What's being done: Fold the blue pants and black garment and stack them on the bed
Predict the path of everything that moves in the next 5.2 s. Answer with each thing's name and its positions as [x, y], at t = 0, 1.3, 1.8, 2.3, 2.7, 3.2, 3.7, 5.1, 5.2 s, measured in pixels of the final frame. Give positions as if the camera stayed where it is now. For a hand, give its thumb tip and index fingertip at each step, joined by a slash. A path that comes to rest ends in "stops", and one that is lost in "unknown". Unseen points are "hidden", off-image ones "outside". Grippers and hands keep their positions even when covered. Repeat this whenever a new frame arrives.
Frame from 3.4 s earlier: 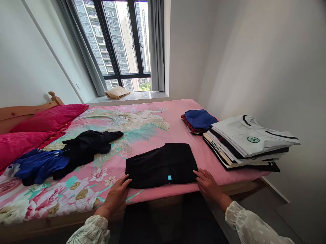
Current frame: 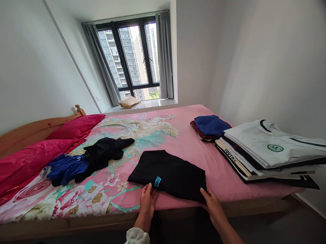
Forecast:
right hand: [201, 187]/[199, 186] [218, 190]/[218, 192] [211, 185]/[212, 192] [208, 183]/[214, 190] [214, 182]/[216, 180] [193, 173]/[194, 165] [196, 170]/[195, 162] [196, 175]/[196, 166] [196, 175]/[196, 166]

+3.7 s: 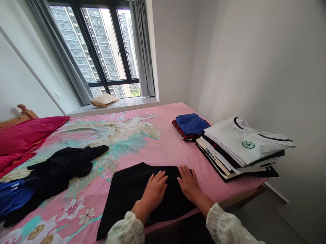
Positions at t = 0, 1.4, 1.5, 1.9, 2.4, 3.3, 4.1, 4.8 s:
black garment with teal logo: [140, 190] [140, 190] [140, 190] [140, 190] [147, 205] [142, 221] [150, 207] [150, 207]
left hand: [164, 186]/[167, 178] [108, 243]/[112, 225] [107, 241]/[114, 225] [106, 240]/[113, 224] [107, 241]/[114, 224] [95, 191]/[94, 188] [131, 202]/[125, 187] [149, 182]/[146, 188]
right hand: [180, 179]/[179, 169] [179, 185]/[179, 173] [180, 185]/[179, 174] [185, 199]/[185, 186] [200, 215]/[192, 201] [198, 165]/[197, 161] [173, 186]/[171, 174] [174, 185]/[172, 173]

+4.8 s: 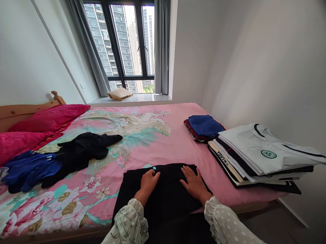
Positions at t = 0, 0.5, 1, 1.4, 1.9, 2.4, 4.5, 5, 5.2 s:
black garment with teal logo: [164, 191] [166, 191] [163, 192] [156, 196] [159, 198] [163, 199] [163, 201] [167, 190] [170, 190]
left hand: [159, 172]/[156, 177] [160, 174]/[160, 177] [158, 184]/[162, 179] [143, 185]/[148, 178] [152, 204]/[157, 204] [156, 199]/[157, 191] [160, 184]/[160, 175] [171, 184]/[169, 182] [171, 184]/[172, 183]
right hand: [182, 180]/[181, 168] [182, 179]/[181, 168] [160, 184]/[155, 174] [163, 173]/[159, 173] [163, 177]/[163, 180] [171, 177]/[170, 179] [152, 192]/[153, 195] [149, 185]/[147, 186] unknown

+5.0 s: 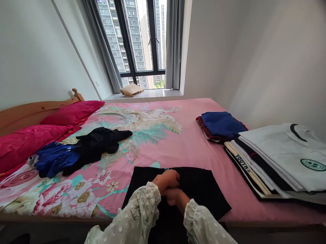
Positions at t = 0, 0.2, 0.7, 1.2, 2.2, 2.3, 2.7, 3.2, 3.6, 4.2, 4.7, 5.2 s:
black garment with teal logo: [176, 192] [178, 192] [165, 205] [163, 206] [169, 198] [169, 199] [172, 199] [170, 203] [169, 202] [170, 205] [168, 209] [173, 213]
left hand: [179, 185]/[178, 183] [180, 186]/[181, 184] [137, 195]/[137, 194] [133, 190]/[136, 194] [154, 201]/[161, 190] [155, 196]/[159, 186] [165, 202]/[168, 187] [130, 218]/[140, 200] [133, 211]/[138, 202] [127, 214]/[130, 202] outside [153, 220]/[152, 200]

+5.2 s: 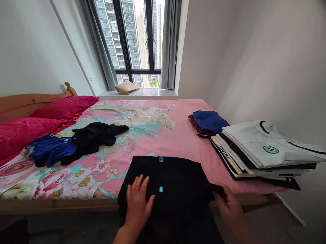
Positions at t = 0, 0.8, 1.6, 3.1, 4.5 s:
black garment with teal logo: [166, 188] [166, 189] [164, 186] [169, 177] [165, 181]
left hand: [149, 194]/[149, 179] [131, 182]/[130, 184] [121, 189]/[122, 183] [160, 157]/[161, 151] [145, 161]/[143, 162]
right hand: [213, 191]/[212, 185] [210, 182]/[210, 173] [210, 178]/[208, 177] [196, 160]/[198, 159] [193, 163]/[195, 162]

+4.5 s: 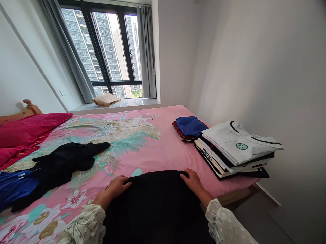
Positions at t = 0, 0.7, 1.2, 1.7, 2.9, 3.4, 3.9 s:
black garment with teal logo: [155, 202] [144, 183] [146, 189] [144, 188] stops
left hand: [131, 183]/[129, 184] [110, 169]/[112, 166] [104, 234]/[117, 215] [146, 197]/[144, 184] [159, 186]/[159, 173] [132, 182]/[131, 173] [127, 197]/[130, 192]
right hand: [182, 174]/[183, 173] [188, 158]/[187, 149] [197, 197]/[188, 192] [164, 189]/[163, 177] [167, 183]/[167, 170] stops

